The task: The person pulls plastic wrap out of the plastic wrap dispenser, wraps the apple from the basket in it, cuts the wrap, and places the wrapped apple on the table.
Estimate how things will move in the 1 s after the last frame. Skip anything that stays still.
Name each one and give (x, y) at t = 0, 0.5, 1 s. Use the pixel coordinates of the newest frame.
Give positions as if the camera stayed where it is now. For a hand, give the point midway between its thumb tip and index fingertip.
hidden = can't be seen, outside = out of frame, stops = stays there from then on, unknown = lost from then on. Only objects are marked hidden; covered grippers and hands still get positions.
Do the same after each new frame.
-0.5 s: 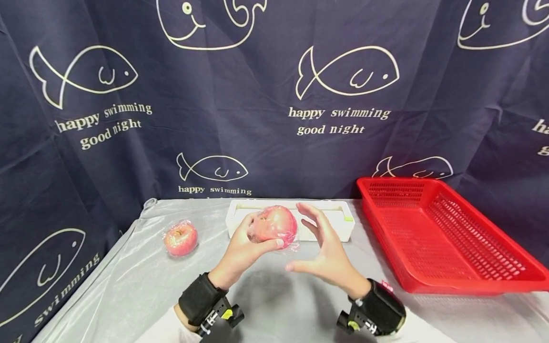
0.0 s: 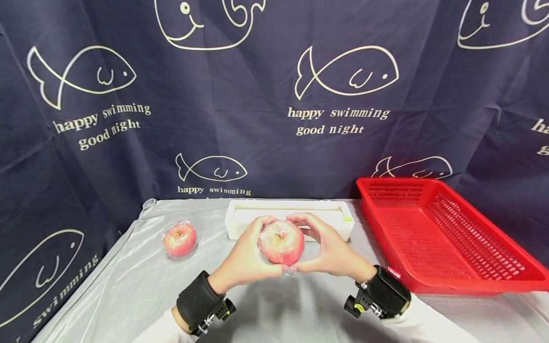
red apple in plastic wrap: (281, 243) (280, 249) (234, 246)
left hand: (287, 245) (287, 252) (241, 249)
right hand: (294, 245) (291, 253) (299, 257)

